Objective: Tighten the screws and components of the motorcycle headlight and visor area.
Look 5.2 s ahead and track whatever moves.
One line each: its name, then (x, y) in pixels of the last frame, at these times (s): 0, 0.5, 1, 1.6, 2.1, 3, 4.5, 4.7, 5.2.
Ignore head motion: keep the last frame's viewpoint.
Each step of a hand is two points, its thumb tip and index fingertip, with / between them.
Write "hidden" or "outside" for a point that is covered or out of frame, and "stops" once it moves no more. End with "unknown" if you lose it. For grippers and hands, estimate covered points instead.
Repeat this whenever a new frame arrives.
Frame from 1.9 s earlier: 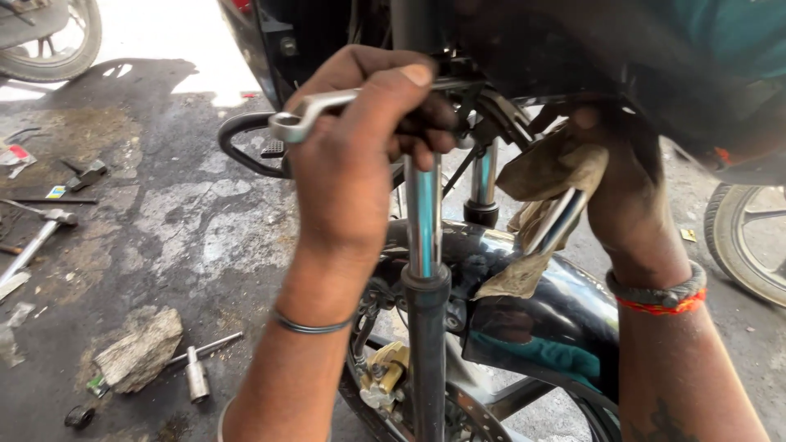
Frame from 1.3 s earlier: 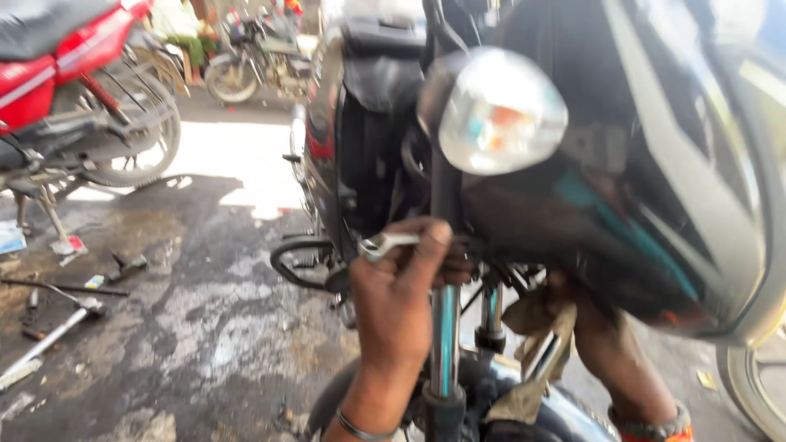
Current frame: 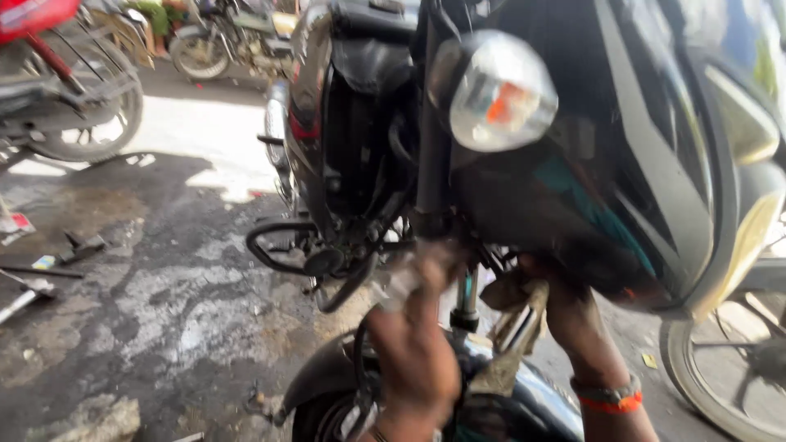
silver ring spanner: (411, 277) (420, 241) (417, 227) (421, 232) (466, 330) (461, 325) (399, 224) (396, 226) (445, 319)
left hand: (435, 278)/(447, 269) (430, 235)/(443, 228) (425, 216)/(432, 214) (427, 211)/(437, 208) (488, 313)/(486, 316) (483, 302)/(488, 308) (423, 224)/(426, 218) (420, 224)/(422, 220) (468, 294)/(468, 283)
right hand: (536, 265)/(526, 268) (537, 271)/(526, 273) (533, 271)/(520, 280) (528, 280)/(519, 272) (528, 287)/(521, 267) (525, 284)/(512, 274) (522, 246)/(510, 243) (512, 260)/(493, 248) (515, 253)/(500, 249)

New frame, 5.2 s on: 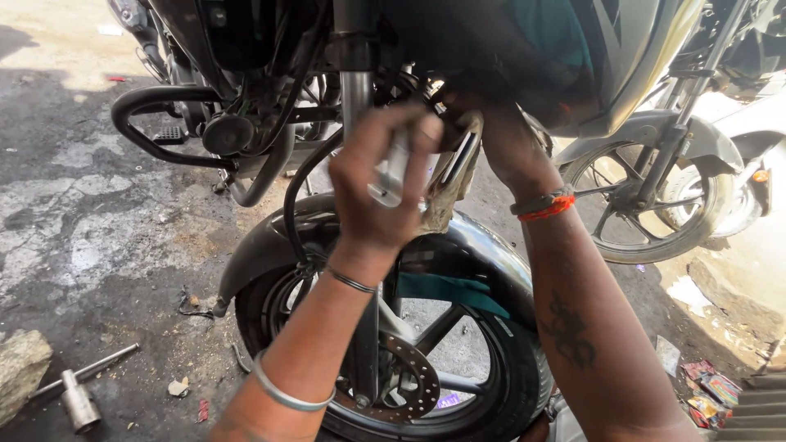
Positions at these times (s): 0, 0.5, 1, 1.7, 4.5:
silver ring spanner: (395, 160) (347, 80) (327, 89) (307, 45) hidden
left hand: (426, 120)/(422, 113) (390, 40)/(403, 78) (365, 55)/(388, 82) (336, 23)/(345, 45) (553, 238)/(564, 229)
right hand: (462, 98)/(444, 96) (477, 99)/(466, 99) (492, 98)/(475, 100) (495, 132)/(486, 121) outside/(753, 267)

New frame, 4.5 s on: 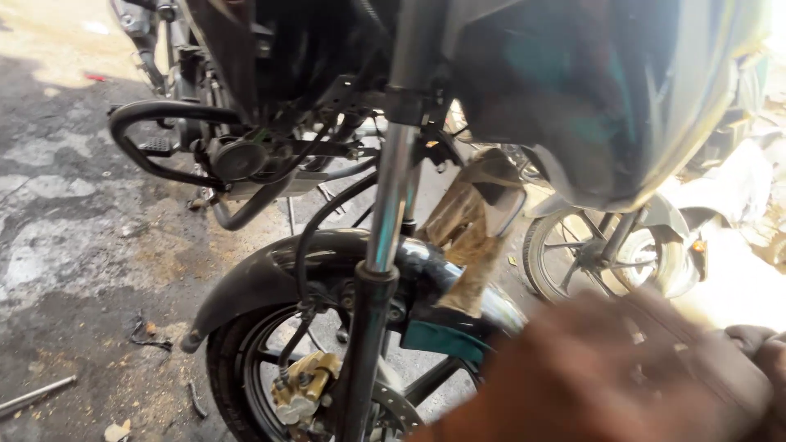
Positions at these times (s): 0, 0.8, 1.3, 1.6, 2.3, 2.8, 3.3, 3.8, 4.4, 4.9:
left hand: (653, 345)/(658, 334) (444, 208)/(445, 220) (449, 197)/(437, 133) (487, 178)/(498, 141) (474, 191)/(479, 162) (466, 178)/(462, 143) (472, 172)/(464, 134) (488, 169)/(484, 145) (499, 180)/(486, 139) (489, 174)/(479, 143)
right hand: outside/(759, 361) (610, 293)/(619, 274) (572, 250)/(575, 247) (579, 246)/(572, 242) (566, 255)/(569, 256) (509, 238)/(530, 214) (560, 258)/(567, 248) (546, 258)/(556, 247) (527, 231)/(538, 222) (501, 231)/(519, 210)

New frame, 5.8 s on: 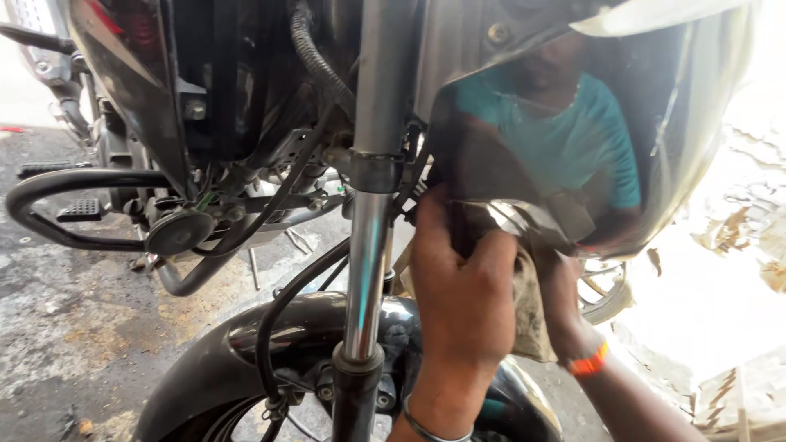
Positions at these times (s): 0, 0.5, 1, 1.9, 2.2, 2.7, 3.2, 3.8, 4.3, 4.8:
silver ring spanner: hidden (547, 248) (519, 220) (523, 225) (548, 247) (550, 247) (552, 247) (542, 235) (535, 226) (517, 218)
left hand: (500, 231)/(489, 184) (501, 245)/(495, 179) (498, 234)/(498, 200) (518, 241)/(497, 168) (512, 243)/(486, 161) (531, 251)/(515, 171) (521, 246)/(497, 169) (512, 239)/(498, 175) (500, 231)/(504, 172) (510, 236)/(512, 194)
right hand: (538, 240)/(523, 239) (563, 282)/(562, 283) (518, 244)/(516, 238) (531, 239)/(532, 227) (577, 289)/(590, 293) (500, 222)/(498, 217) (584, 293)/(592, 301) (517, 229)/(517, 215) (551, 253)/(550, 258) (533, 244)/(535, 241)

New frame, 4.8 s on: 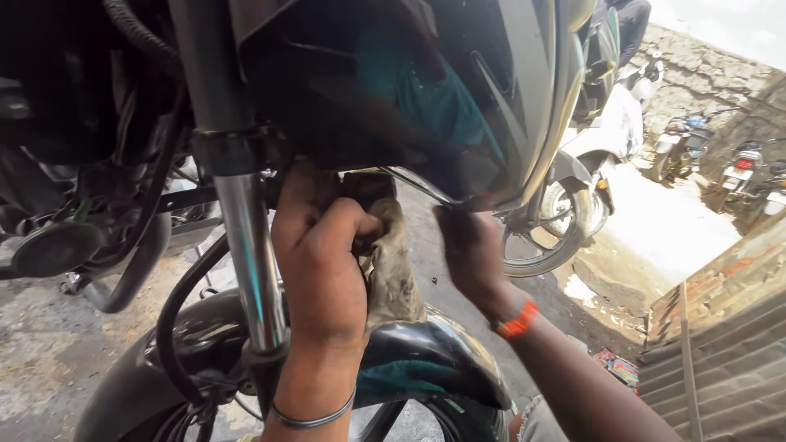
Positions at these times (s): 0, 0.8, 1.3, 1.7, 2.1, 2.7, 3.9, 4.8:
silver ring spanner: (420, 187) (425, 200) (428, 210) (409, 176) (429, 198) (412, 178) hidden (417, 198)
left hand: (358, 212)/(359, 166) (359, 209)/(352, 132) (344, 225)/(348, 132) (348, 219)/(338, 134) (336, 218)/(315, 131) (348, 215)/(331, 130) (310, 157)/(335, 125) (258, 154)/(325, 120)
right hand: (438, 212)/(442, 208) (410, 190)/(411, 179) (469, 248)/(474, 253) (414, 185)/(416, 184) (460, 231)/(471, 246) (419, 199)/(421, 194) (448, 228)/(452, 219) (444, 230)/(454, 237)

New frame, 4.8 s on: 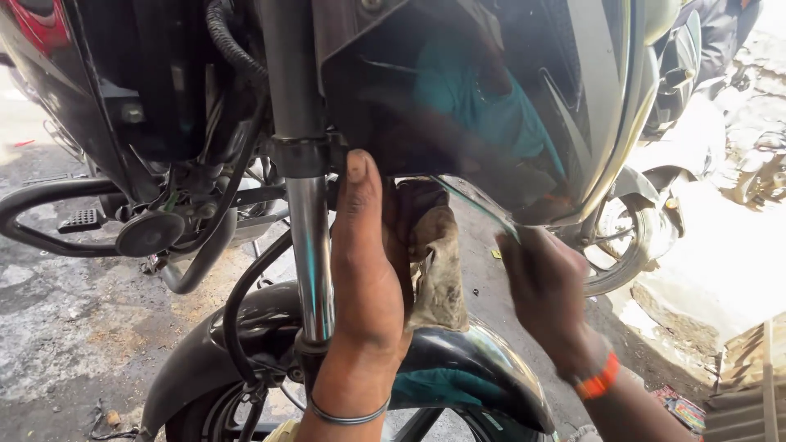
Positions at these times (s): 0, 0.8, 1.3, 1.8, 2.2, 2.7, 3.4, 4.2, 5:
silver ring spanner: (476, 205) (479, 184) (484, 203) (489, 204) (493, 205) (462, 168) (485, 188) (495, 212) (474, 176)
left hand: (348, 164)/(402, 132) (322, 150)/(388, 118) (319, 161)/(409, 130) (346, 153)/(427, 121) (302, 143)/(389, 117) (331, 158)/(415, 130) (331, 161)/(406, 120) (322, 155)/(402, 120) (344, 161)/(378, 127)
right hand: (504, 238)/(513, 245) (478, 203)/(476, 201) (513, 237)/(522, 250) (462, 186)/(456, 183) (525, 237)/(542, 260) (463, 180)/(462, 175) (506, 218)/(511, 223) (537, 262)/(536, 262) (482, 193)/(481, 199)

